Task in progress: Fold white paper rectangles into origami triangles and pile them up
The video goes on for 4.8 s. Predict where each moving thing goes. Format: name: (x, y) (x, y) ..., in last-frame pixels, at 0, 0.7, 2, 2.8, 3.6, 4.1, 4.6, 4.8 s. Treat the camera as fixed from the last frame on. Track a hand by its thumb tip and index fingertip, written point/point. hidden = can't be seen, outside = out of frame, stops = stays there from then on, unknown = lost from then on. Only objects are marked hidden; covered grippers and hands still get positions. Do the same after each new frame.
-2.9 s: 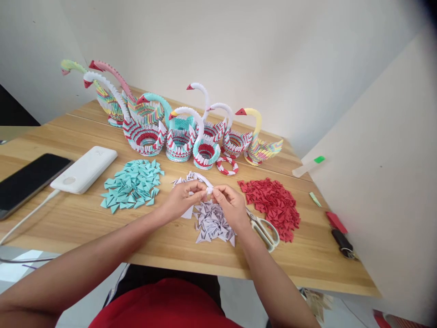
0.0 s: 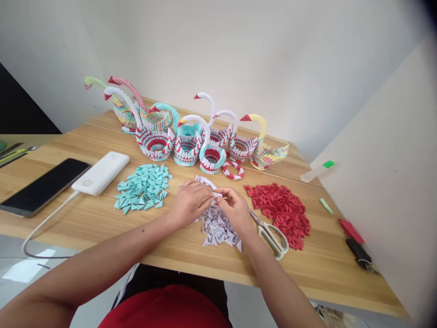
left hand: (213, 198)/(214, 199) (213, 202)/(216, 197) (208, 197)/(214, 189) (209, 198)/(217, 190) (207, 191)/(214, 186) (213, 195)/(212, 202) stops

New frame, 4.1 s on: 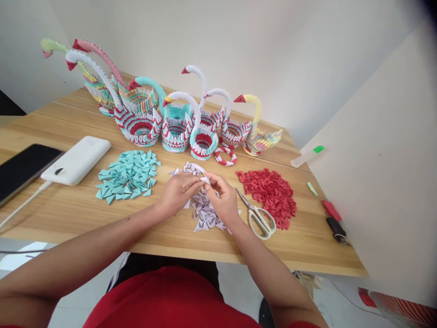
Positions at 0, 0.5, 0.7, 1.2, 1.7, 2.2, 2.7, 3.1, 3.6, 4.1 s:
right hand: (206, 186)/(204, 174) (209, 181)/(207, 180) (208, 182)/(208, 181) (206, 183)/(206, 182) (206, 185)/(205, 183) (204, 185)/(204, 182) (206, 184)/(204, 178) (209, 181)/(206, 178) (207, 184)/(203, 179) (205, 185)/(204, 181)

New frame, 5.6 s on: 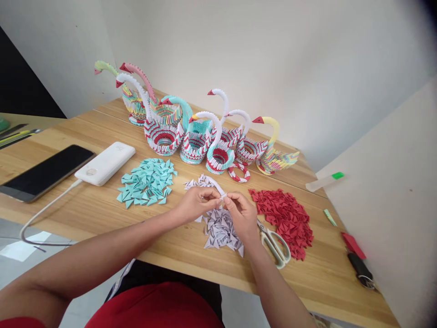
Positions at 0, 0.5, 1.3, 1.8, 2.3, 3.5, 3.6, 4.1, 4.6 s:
small folded white paper: (223, 200) (220, 198) (223, 199) (223, 200) (223, 201) (225, 197) (224, 197) (222, 197) (216, 190)
left hand: (222, 202)/(220, 206) (221, 198)/(219, 202) (221, 200)/(223, 194) (221, 200)/(223, 199) (221, 201)/(223, 201) (220, 197)/(221, 198) (220, 197)/(221, 198) (223, 196)/(223, 199) (215, 187)/(217, 188)
right hand: (225, 199)/(223, 200) (225, 201)/(221, 198) (225, 200)/(222, 198) (225, 201)/(223, 199) (225, 201)/(224, 202) (228, 200)/(227, 197) (229, 200)/(227, 199) (227, 203)/(223, 202) (273, 219)/(265, 213)

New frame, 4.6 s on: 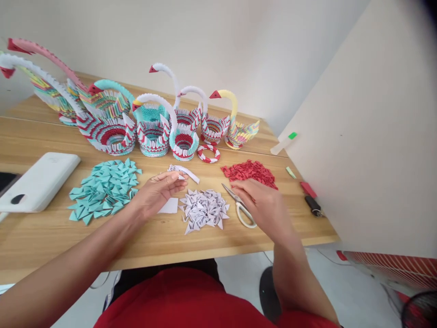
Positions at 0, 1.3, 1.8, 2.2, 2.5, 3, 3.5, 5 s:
white-handled scissors: (241, 206) (211, 209) (211, 210) (201, 206) (202, 210) (202, 210) (204, 214) (196, 204)
right hand: (237, 190)/(231, 186) (216, 215)/(210, 202) (217, 215)/(211, 203) (209, 214)/(203, 198) (204, 215)/(199, 199) (199, 219)/(197, 199) (202, 221)/(196, 203) (202, 212)/(194, 196)

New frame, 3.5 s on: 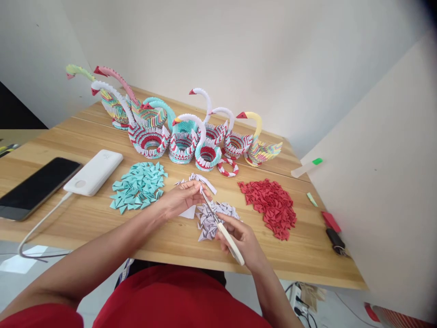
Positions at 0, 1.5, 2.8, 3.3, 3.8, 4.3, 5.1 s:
small folded white paper: (201, 189) (200, 185) (211, 199) (213, 204) (212, 199) (215, 203) (216, 208)
white-handled scissors: (221, 226) (214, 215) (265, 233) stops
left hand: (201, 185)/(204, 189) (201, 182)/(204, 184) (210, 199)/(211, 198) (213, 206)/(212, 205) (208, 197)/(206, 197) (213, 204)/(214, 206) (213, 209)/(214, 210)
right hand: (219, 233)/(214, 214) (218, 224)/(213, 207) (216, 201)/(211, 199) (220, 205)/(214, 204) (214, 204)/(215, 199) (217, 204)/(215, 203) (218, 207)/(216, 209)

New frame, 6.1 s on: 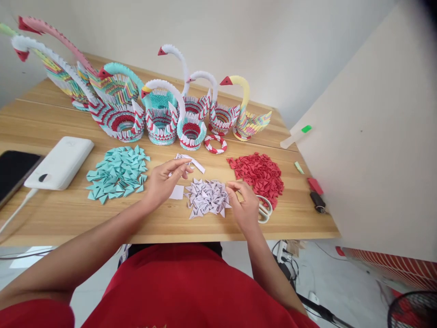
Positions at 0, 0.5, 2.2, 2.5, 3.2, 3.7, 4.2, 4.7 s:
small folded white paper: (190, 163) (175, 157) hidden hidden hidden hidden hidden hidden
white-handled scissors: (260, 206) (260, 206) (260, 206) (260, 206) (260, 206) (260, 206) (248, 197) (251, 187)
curved strip of nested white triangles: (196, 163) (196, 163) (196, 163) (196, 163) (204, 160) (212, 175) stops
left hand: (186, 167)/(192, 162) (172, 155)/(178, 150) (176, 158)/(182, 154) (166, 147)/(171, 142) (144, 192)/(147, 180) (161, 173)/(169, 167) (186, 179)/(195, 170) (187, 167)/(191, 163)
right hand: (229, 189)/(227, 185) (170, 203)/(170, 192) (169, 227)/(154, 222) (224, 296)/(212, 286) (214, 167)/(209, 157) (228, 174)/(221, 168) (245, 204)/(241, 198) (247, 189)/(243, 183)

